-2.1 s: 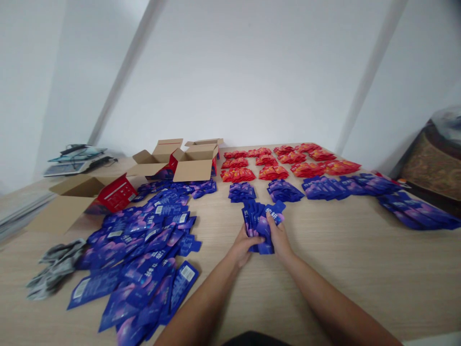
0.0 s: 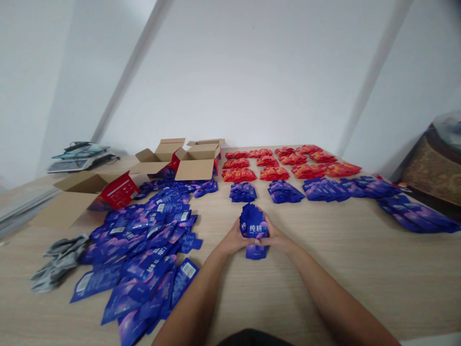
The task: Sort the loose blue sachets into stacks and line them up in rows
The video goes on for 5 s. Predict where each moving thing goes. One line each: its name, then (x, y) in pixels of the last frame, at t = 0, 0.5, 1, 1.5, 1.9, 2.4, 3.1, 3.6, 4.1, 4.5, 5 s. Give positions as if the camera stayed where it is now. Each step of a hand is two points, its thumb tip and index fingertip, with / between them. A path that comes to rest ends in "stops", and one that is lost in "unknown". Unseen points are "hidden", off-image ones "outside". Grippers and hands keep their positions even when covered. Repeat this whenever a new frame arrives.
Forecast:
blue sachet: hidden hidden hidden hidden hidden hidden hidden hidden (220, 210) (212, 220) (216, 214)
left hand: (259, 243)/(254, 216) (251, 222)/(245, 214) (245, 219)/(247, 217) (233, 208)/(252, 215) (243, 208)/(261, 214) (237, 200)/(252, 208) (239, 204)/(254, 209) (194, 221)/(188, 214) (215, 212)/(219, 211) (210, 205)/(209, 213) (209, 204)/(207, 213)
right hand: (259, 243)/(255, 216) (251, 236)/(258, 210) (248, 238)/(258, 215) (244, 242)/(252, 219) (251, 234)/(261, 215) (249, 233)/(260, 213) (248, 235)/(255, 217) (248, 235)/(254, 217) (250, 230)/(257, 213) stops

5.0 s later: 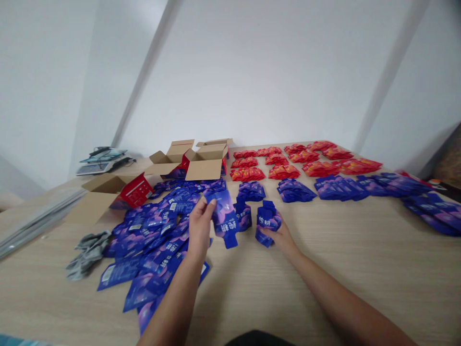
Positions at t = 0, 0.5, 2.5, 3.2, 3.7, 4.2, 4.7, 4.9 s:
stack of blue sachets: (268, 223) (279, 218) (264, 226) (263, 221) (265, 221) (263, 227) (261, 226) (266, 228)
blue sachet: (223, 213) (232, 209) hidden hidden hidden hidden hidden hidden
left hand: (217, 204)/(215, 212) (231, 221)/(228, 216) unknown
right hand: (261, 228)/(267, 212) (274, 221)/(272, 215) (259, 237)/(269, 210) (262, 223)/(276, 205) (265, 219)/(272, 208) (270, 219)/(268, 206) (268, 221)/(267, 210) (273, 218)/(276, 209)

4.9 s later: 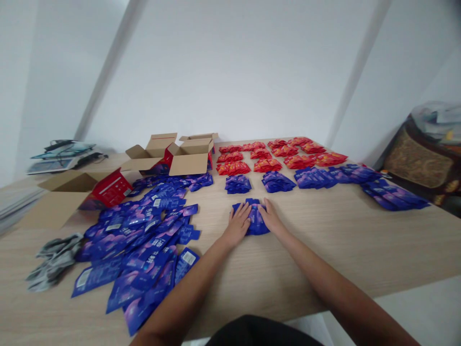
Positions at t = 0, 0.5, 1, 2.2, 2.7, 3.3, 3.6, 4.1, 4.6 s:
stack of blue sachets: (252, 217) (247, 217) (252, 221) (252, 210) (251, 194) (256, 199) (256, 198) (255, 204) (252, 208)
right hand: (259, 207)/(261, 199) (249, 216)/(257, 204) (255, 221)/(261, 203) (254, 218)/(261, 198) (253, 194)/(260, 185) (257, 197)/(263, 190) (258, 195)/(263, 188) (257, 203)/(262, 193) (256, 208)/(261, 195)

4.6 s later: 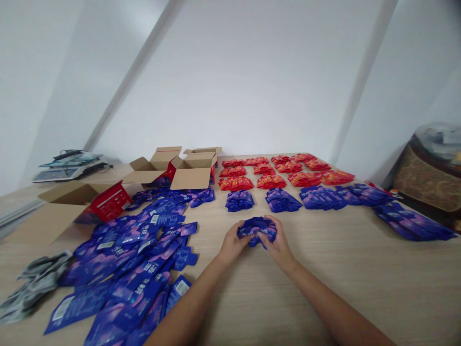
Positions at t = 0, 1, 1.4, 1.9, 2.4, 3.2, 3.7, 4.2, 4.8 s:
stack of blue sachets: (256, 231) (254, 234) (253, 232) (250, 236) (252, 233) (251, 231) (311, 230) (356, 222) (348, 224)
left hand: (256, 234)/(252, 223) (257, 249)/(250, 222) (260, 250)/(251, 223) (239, 244)/(239, 226) (254, 252)/(246, 226) (249, 241)/(246, 224) (307, 233)/(307, 226) (369, 241)/(346, 221) (352, 245)/(336, 227)
right hand: (261, 231)/(266, 216) (253, 240)/(264, 219) (252, 240)/(260, 221) (252, 241)/(258, 224) (253, 239)/(259, 223) (252, 237)/(259, 218) unknown

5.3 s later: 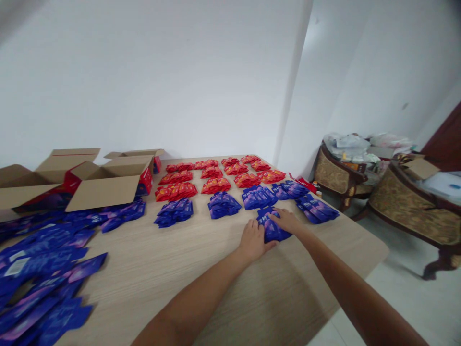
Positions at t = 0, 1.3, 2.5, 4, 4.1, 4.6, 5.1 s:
left hand: (280, 244)/(266, 231) (271, 243)/(262, 237) (265, 245)/(262, 231) (272, 243)/(265, 234) (270, 244)/(264, 235) (266, 244)/(263, 237) (263, 246)/(259, 229)
right hand: (269, 216)/(271, 210) (284, 223)/(282, 214) (287, 236)/(279, 223) (281, 235)/(277, 223) (281, 235)/(276, 223) (273, 235)/(268, 228) (270, 238)/(264, 229)

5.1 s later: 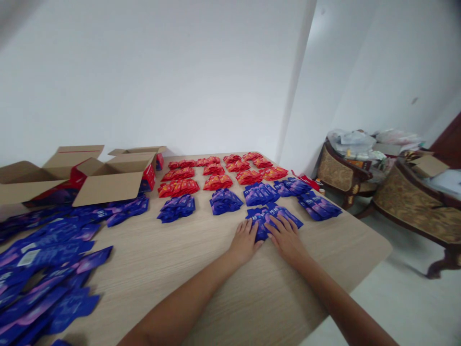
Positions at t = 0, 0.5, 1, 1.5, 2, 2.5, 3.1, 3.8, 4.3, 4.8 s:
stack of blue sachets: (271, 219) (274, 215) (275, 215) (275, 216) (279, 216) (284, 214) (284, 214) (282, 213) stops
left hand: (264, 242)/(260, 225) (268, 234)/(264, 218) (268, 233)/(261, 217) (265, 231)/(260, 218) (264, 230)/(261, 218) (274, 225)/(273, 212) (284, 229)/(279, 214) (286, 227)/(277, 211) (285, 231)/(278, 215) (279, 231)/(264, 215)
right hand: (271, 234)/(265, 225) (276, 229)/(269, 220) (276, 228)/(276, 214) (278, 227)/(283, 210) (289, 218)/(293, 209) (295, 218)/(299, 211) (293, 219)/(297, 213) (298, 219)/(298, 212) stops

